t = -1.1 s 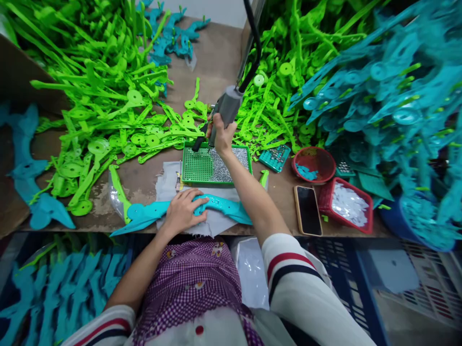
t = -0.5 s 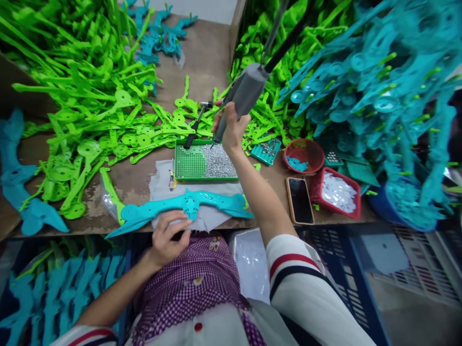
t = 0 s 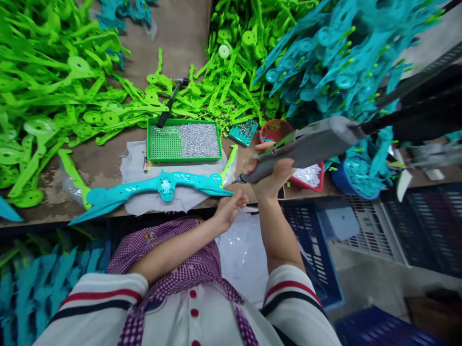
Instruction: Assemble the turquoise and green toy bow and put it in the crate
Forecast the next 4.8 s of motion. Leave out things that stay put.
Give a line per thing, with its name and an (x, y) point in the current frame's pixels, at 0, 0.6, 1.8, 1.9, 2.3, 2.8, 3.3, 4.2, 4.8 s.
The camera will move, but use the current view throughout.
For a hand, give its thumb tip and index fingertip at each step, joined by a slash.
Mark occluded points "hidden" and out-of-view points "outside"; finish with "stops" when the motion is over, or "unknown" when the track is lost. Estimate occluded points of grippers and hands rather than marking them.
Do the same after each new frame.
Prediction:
gray electric screwdriver: (303, 149) (266, 171) (236, 141) (219, 143) (119, 102) (93, 115) (80, 114) (74, 16) (74, 16)
left hand: (240, 188)/(242, 194) (239, 190)/(239, 196) (217, 192)/(211, 179) (189, 180)/(184, 152) (154, 142)/(149, 134) (134, 158)/(130, 142) (121, 156)/(121, 149) (78, 206)/(68, 201) (81, 204)/(74, 199)
right hand: (286, 158)/(257, 151) (256, 181)/(234, 172) (222, 158)/(211, 156) (218, 163)/(204, 151) (304, 160)/(303, 157) (305, 159)/(302, 159) (217, 173)/(215, 170) (191, 174)/(195, 175) (194, 177)/(194, 182)

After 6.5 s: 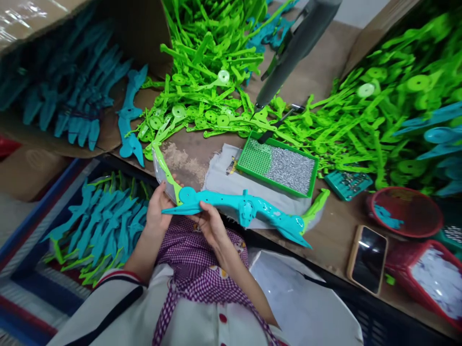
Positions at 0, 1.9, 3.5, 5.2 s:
turquoise and green toy bow: (245, 207) (261, 197) (267, 216) (264, 213)
left hand: (166, 179)/(172, 178) (223, 196)/(215, 184) (333, 279)/(307, 261) (315, 283)/(305, 250)
right hand: (200, 201)/(195, 198) (378, 198)/(374, 209) (317, 208)/(311, 203) unknown

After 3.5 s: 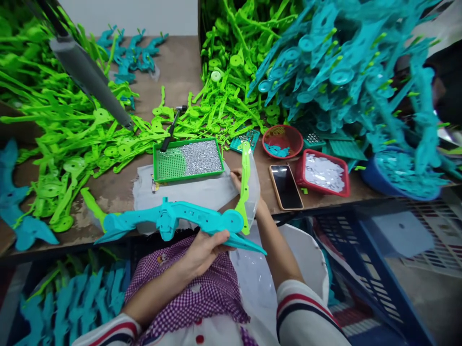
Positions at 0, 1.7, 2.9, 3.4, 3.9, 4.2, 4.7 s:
turquoise and green toy bow: (167, 217) (157, 218) (168, 218) (170, 212) (173, 210) (170, 205) (167, 204)
thin metal pick tool: hidden hidden (255, 240) (250, 235) (245, 216) (242, 205) (238, 186)
left hand: (230, 232)/(228, 226) (219, 246)/(218, 221) (220, 239)/(221, 220) (221, 235)/(222, 219) (227, 229)/(219, 218) (222, 224)/(211, 217) (223, 220)/(215, 208)

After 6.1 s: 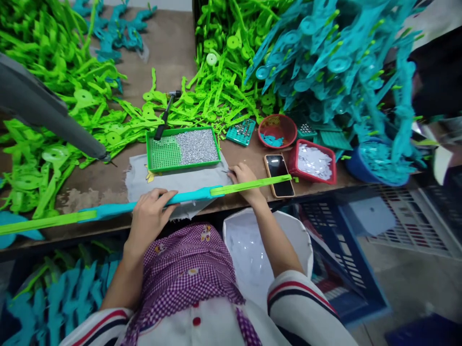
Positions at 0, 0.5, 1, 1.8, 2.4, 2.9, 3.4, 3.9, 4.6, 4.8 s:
thin metal pick tool: (228, 172) hidden hidden hidden hidden (229, 151) stops
left hand: (175, 201)/(176, 192) (175, 200)/(176, 190) (174, 197)/(175, 188) (173, 202)/(178, 194) (176, 198)/(177, 192) (173, 198)/(174, 189) (149, 212)/(149, 194) (128, 213)/(132, 201) (122, 218)/(126, 207) (126, 219)/(127, 206)
right hand: (228, 172)/(227, 172) (229, 169)/(233, 174) (279, 167)/(279, 165) unknown

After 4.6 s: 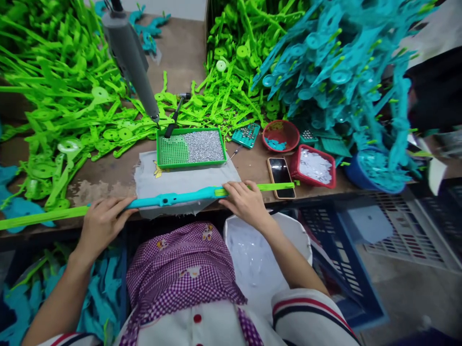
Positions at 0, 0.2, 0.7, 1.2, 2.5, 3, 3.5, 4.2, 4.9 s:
turquoise and green toy bow: (167, 200) (169, 201) (178, 202) (179, 199) (161, 193) (154, 194) (157, 193) (166, 197) (162, 193)
thin metal pick tool: (235, 153) (235, 153) (235, 153) (235, 153) hidden hidden (237, 167) (253, 180) (253, 180)
left hand: (134, 210)/(137, 200) (138, 211)/(139, 199) (174, 206)/(177, 200) (172, 205)/(176, 199) (174, 197)/(175, 191) (174, 195)/(176, 189) (174, 195)/(176, 189) (170, 205)/(178, 200) (170, 203)/(173, 192)
right hand: (220, 198)/(221, 186) (220, 197)/(220, 186) (218, 201)/(220, 192) (227, 201)/(224, 192) (226, 191)/(225, 195) (200, 191)/(206, 193) (237, 162)/(235, 165) (241, 197)/(238, 184) (226, 190)/(227, 178)

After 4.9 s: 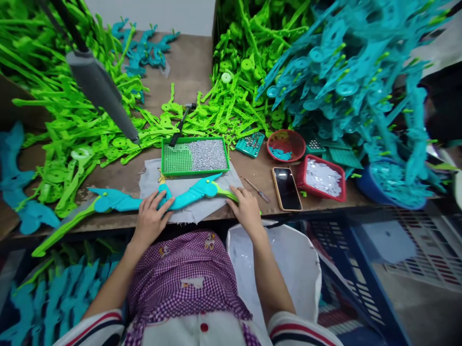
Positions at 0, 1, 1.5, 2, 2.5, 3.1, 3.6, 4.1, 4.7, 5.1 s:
turquoise and green toy bow: (162, 199) (161, 204) (161, 204) (162, 200) (162, 201) (160, 200) (161, 201) (177, 193) (185, 192) (178, 194)
small hammer with black handle: (181, 124) (183, 121) (203, 126) (236, 220) (232, 217) (225, 217) (238, 218) (257, 221) (149, 212) (138, 207)
left hand: (171, 209)/(175, 198) (177, 141)/(178, 131) (184, 152)/(189, 151) (193, 203)/(196, 192) (191, 202)/(195, 193) (192, 201)/(196, 192) (191, 201)/(195, 192) (208, 197)/(210, 186) (67, 239)/(65, 244) (70, 234)/(74, 236)
right hand: (228, 198)/(229, 186) (204, 200)/(197, 198) (221, 163)/(213, 150) (230, 216)/(226, 220) (228, 211)/(228, 220) (222, 213)/(223, 223) (237, 212)/(236, 223) (254, 217)/(249, 228) (142, 214)/(151, 217) (128, 210)/(144, 208)

